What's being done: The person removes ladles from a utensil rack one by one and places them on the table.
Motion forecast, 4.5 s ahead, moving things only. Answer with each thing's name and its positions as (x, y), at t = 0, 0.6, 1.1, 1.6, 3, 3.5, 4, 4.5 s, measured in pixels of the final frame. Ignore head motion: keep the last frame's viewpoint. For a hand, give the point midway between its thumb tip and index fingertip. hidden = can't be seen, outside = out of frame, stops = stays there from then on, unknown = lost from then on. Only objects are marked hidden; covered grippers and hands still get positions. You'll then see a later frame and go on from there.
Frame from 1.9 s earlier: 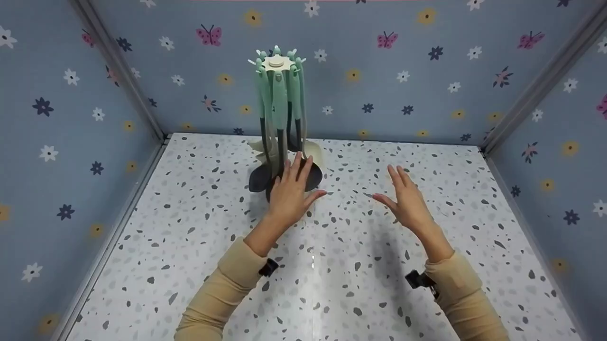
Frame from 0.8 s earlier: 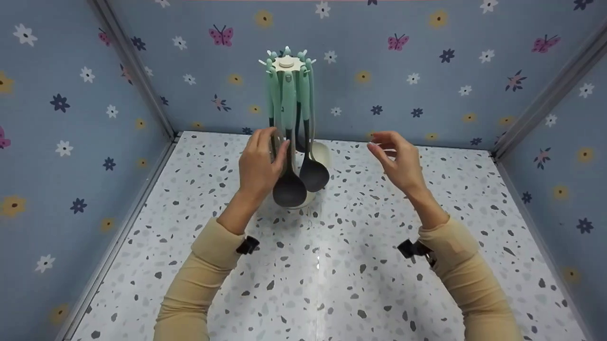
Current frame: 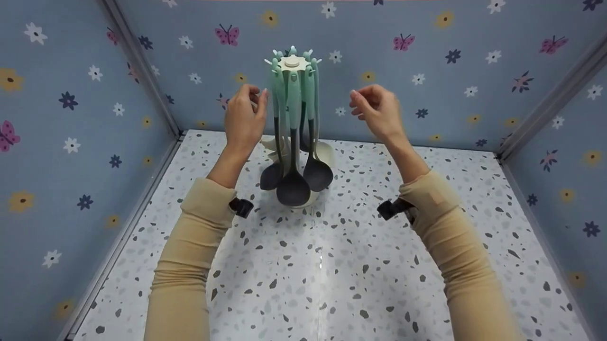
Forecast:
cream utensil rack: (296, 127) (296, 127) (296, 127) (295, 127) (300, 126) (317, 130) (338, 139) (354, 147)
black ladle with mint handle: (311, 131) (311, 131) (311, 131) (310, 131) (321, 132) (336, 135) (361, 143) (375, 153)
large black ladle with mint handle: (293, 143) (293, 143) (293, 143) (293, 143) (303, 143) (318, 147) (342, 155) (357, 166)
cream ladle with mint handle: (318, 120) (318, 120) (318, 120) (317, 121) (327, 122) (342, 126) (365, 134) (379, 143)
left hand: (258, 88) (257, 59) (259, 58) (264, 59) (274, 57) (290, 62) (316, 71) (333, 79)
right hand: (345, 92) (327, 64) (315, 61) (309, 61) (329, 62) (347, 66) (373, 74) (393, 84)

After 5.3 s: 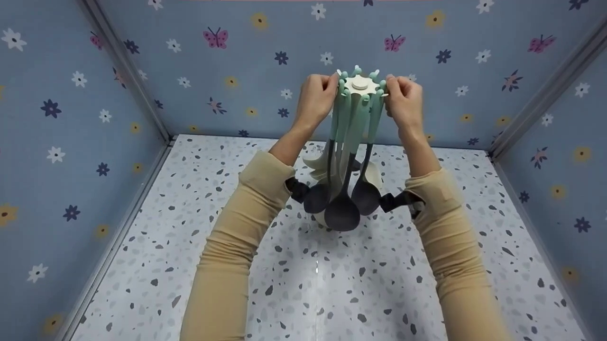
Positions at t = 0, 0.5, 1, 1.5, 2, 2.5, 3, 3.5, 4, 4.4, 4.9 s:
black ladle with mint handle: (368, 152) (368, 152) (368, 152) (368, 152) (368, 152) (369, 153) (375, 151) (385, 155) (395, 168) (394, 185) (388, 200)
left hand: (326, 82) (330, 77) (340, 78) stops
right hand: (380, 82) (384, 93) (384, 124) (365, 152) (355, 166) (353, 166) (361, 165) (370, 169) (379, 185) (378, 202) (376, 216)

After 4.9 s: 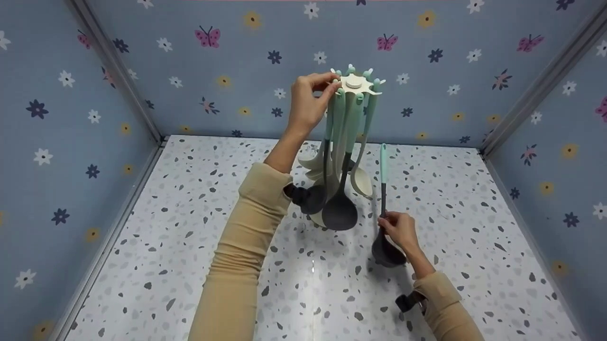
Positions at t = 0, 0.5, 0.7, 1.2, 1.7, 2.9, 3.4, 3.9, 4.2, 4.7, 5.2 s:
black ladle with mint handle: (383, 199) (379, 210) (379, 211) (375, 220) (374, 220) (378, 224) stops
right hand: (371, 214) (370, 221) (370, 223) (369, 229) (368, 230) (363, 206) (348, 188) (335, 181) stops

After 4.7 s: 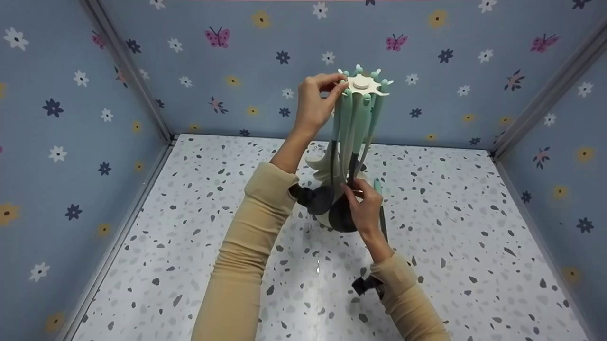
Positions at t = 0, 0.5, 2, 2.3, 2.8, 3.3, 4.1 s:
large black ladle with mint handle: (353, 166) (354, 167) (401, 175) (408, 181) (414, 194) (417, 209) (416, 225)
right hand: (338, 179) (339, 181) (383, 194) (393, 199) (403, 210) (409, 222) (409, 237)

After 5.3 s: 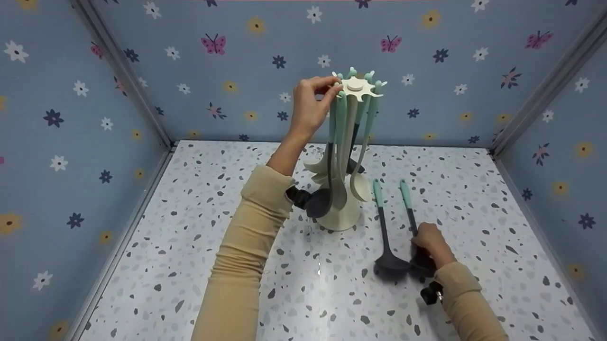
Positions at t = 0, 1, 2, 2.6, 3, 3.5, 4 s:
cream ladle with mint handle: (364, 149) (364, 149) (364, 149) (364, 149) (365, 148) (368, 147) (375, 143)
right hand: (409, 237) (401, 210) (370, 166) (356, 154) (353, 153) (357, 154) (363, 152)

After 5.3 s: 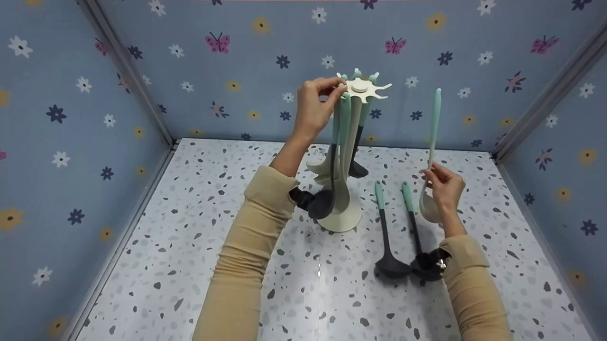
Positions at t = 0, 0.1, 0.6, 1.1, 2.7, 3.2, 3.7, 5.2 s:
cream ladle with mint handle: (432, 155) (434, 160) (445, 179) (449, 196) (447, 228) (446, 230) (446, 229) (445, 223)
right hand: (421, 161) (425, 164) (437, 183) (442, 200) (442, 230) (442, 232) (441, 231) (378, 155)

